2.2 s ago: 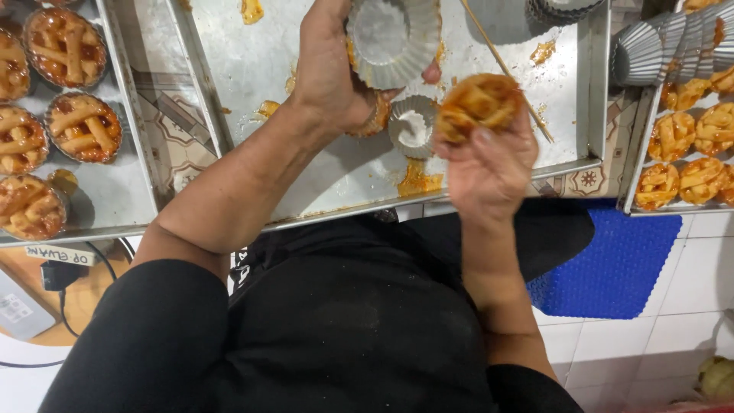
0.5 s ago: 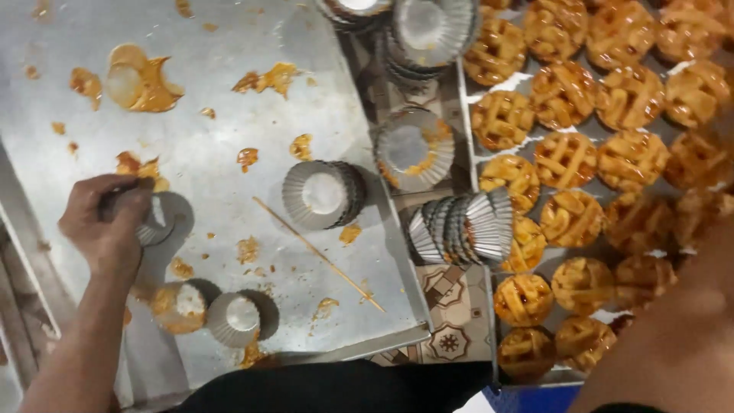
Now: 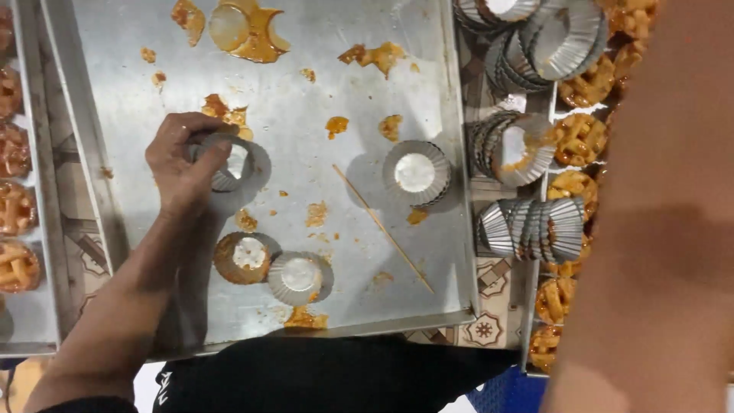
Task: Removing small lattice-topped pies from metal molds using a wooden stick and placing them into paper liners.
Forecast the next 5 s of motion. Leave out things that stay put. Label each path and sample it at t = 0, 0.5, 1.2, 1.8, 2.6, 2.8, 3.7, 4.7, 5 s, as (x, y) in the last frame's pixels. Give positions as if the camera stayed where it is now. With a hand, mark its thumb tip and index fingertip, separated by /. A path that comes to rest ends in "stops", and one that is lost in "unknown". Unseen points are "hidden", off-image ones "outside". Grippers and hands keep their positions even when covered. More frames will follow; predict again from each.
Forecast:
wooden stick: (383, 228) (383, 228) (383, 228) (383, 228) (383, 228) (382, 207) outside (218, 339) (216, 327)
fluted metal mold: (222, 163) (230, 165) (234, 167) (241, 176) stops
small lattice-topped pie: hidden hidden outside outside (266, 91) (222, 163) (225, 312) (170, 308) (168, 307)
fluted metal mold: hidden hidden outside outside (268, 94) (223, 166) (225, 316) (170, 311) (168, 310)
left hand: (222, 145)/(219, 129) (210, 154)/(182, 121) (216, 164)/(186, 130) (186, 139)/(196, 120) unknown

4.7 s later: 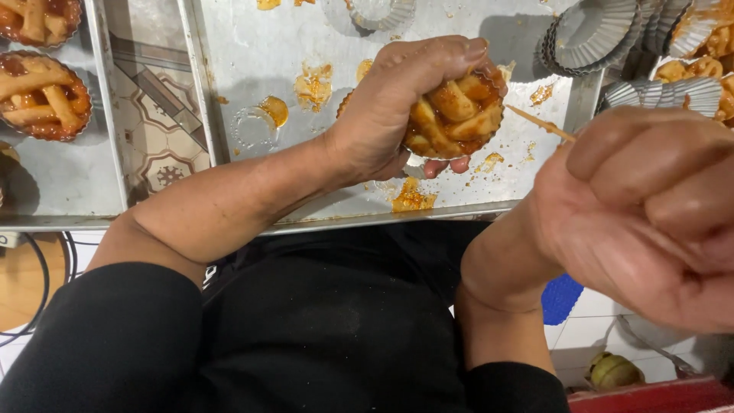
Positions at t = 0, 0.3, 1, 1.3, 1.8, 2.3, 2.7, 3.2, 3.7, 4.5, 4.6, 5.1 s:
wooden stick: (562, 133) (546, 124) (507, 100) (581, 153) (543, 126) (496, 100) (537, 123) (533, 121) (539, 127) (533, 122) (534, 121) (506, 98)
left hand: (481, 49)/(495, 94) (479, 49)/(490, 98) (481, 51)/(498, 99) (476, 75)/(488, 102) (476, 73)/(486, 105) (478, 74)/(473, 105) (484, 64)/(478, 98) (483, 65)/(477, 104) (484, 71)/(481, 112) (484, 68)/(478, 114) (479, 72)/(485, 109) (477, 65)/(492, 101)
right hand: outside/(699, 242) outside/(651, 233) (728, 171)/(618, 161) outside/(658, 257) outside/(662, 228) (712, 201)/(607, 173) outside/(645, 240) outside/(642, 233) outside/(656, 241) (731, 297)/(647, 237) (727, 298)/(635, 231) (726, 139)/(645, 152)

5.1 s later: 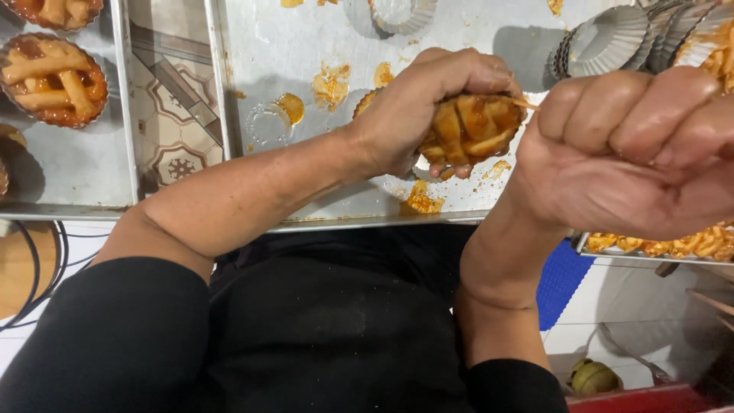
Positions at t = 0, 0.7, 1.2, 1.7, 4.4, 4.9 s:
wooden stick: (532, 107) (629, 154) (505, 104) stops
small lattice-topped pie: (470, 127) (471, 110) (486, 161) (498, 200) hidden hidden
fluted metal mold: (468, 126) (468, 103) (490, 119) (504, 156) (413, 60) (413, 60)
left hand: (502, 74)/(511, 109) (506, 84)/(502, 105) (516, 143)/(534, 103) (569, 202)/(567, 149) unknown
right hand: outside/(661, 165) outside/(726, 178) (530, 139)/(514, 91) (516, 155)/(503, 186) unknown

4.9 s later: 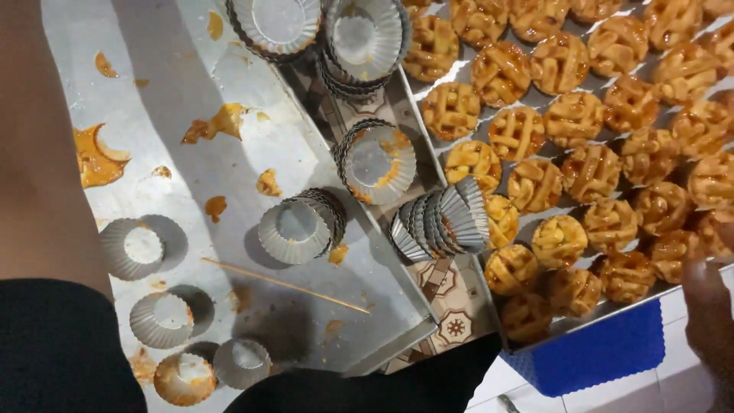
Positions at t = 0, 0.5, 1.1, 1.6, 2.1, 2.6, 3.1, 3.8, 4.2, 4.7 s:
wooden stick: (286, 285) (286, 285) (286, 285) (286, 285) (278, 286) (288, 235) (276, 387) outside outside outside
lattice-topped pie in metal mold: hidden hidden (98, 211) (77, 195) (97, 335) (92, 329) (102, 375) outside stops
right hand: (715, 255)/(696, 266) (683, 341)/(710, 321) outside outside (312, 325)/(305, 310) (322, 267)/(315, 272) (242, 354)/(222, 367) outside outside outside

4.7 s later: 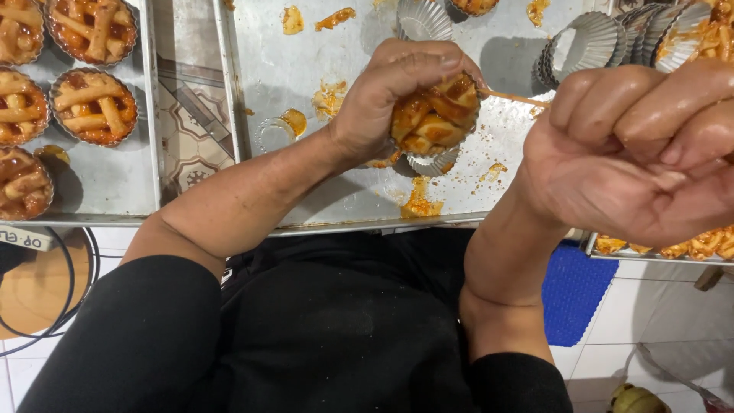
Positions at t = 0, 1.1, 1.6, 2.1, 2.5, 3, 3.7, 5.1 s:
wooden stick: (537, 103) (486, 95) (488, 98) (503, 112) (508, 121) (517, 130) (481, 59) (576, 144)
lattice-topped pie in metal mold: (435, 111) (421, 95) (427, 102) (428, 108) (426, 111) (443, 98) (440, 61) (519, 202)
left hand: (454, 60)/(477, 89) (420, 8)/(451, 63) (436, 47)/(466, 77) (426, 60)/(475, 86) (424, 60)/(475, 93) (447, 29)/(478, 65) (474, 49)/(469, 49) (504, 244)/(599, 191)
right hand: outside/(659, 163) (678, 158)/(593, 138) (686, 102)/(601, 110) (703, 118)/(626, 130) (705, 122)/(639, 141) (726, 205)/(634, 193) (515, 85)/(512, 53) (564, 159)/(527, 137)

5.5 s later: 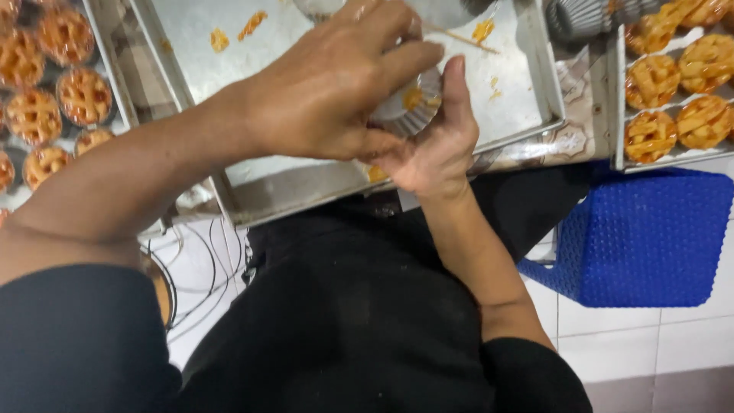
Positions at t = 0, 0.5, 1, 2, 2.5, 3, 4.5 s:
wooden stick: (456, 37) (456, 37) (401, 17) (364, 32) (396, 41) (298, 31) (249, 28)
lattice-topped pie in metal mold: (407, 101) (314, 56) (312, 41) (271, 30) (290, 53) (296, 74) (304, 80)
left hand: (393, 147)/(427, 64) (292, 2)/(343, 5) (321, 33)/(325, 4) (266, 21)/(264, 30) (298, 58)/(302, 15) (300, 82)/(321, 51) (320, 99)/(322, 55)
right hand: (458, 69)/(378, 64) (433, 62)/(433, 43) (450, 42)/(441, 26) (402, 66)/(413, 58) outside (426, 9)/(427, 35) (362, 5)/(394, 36)

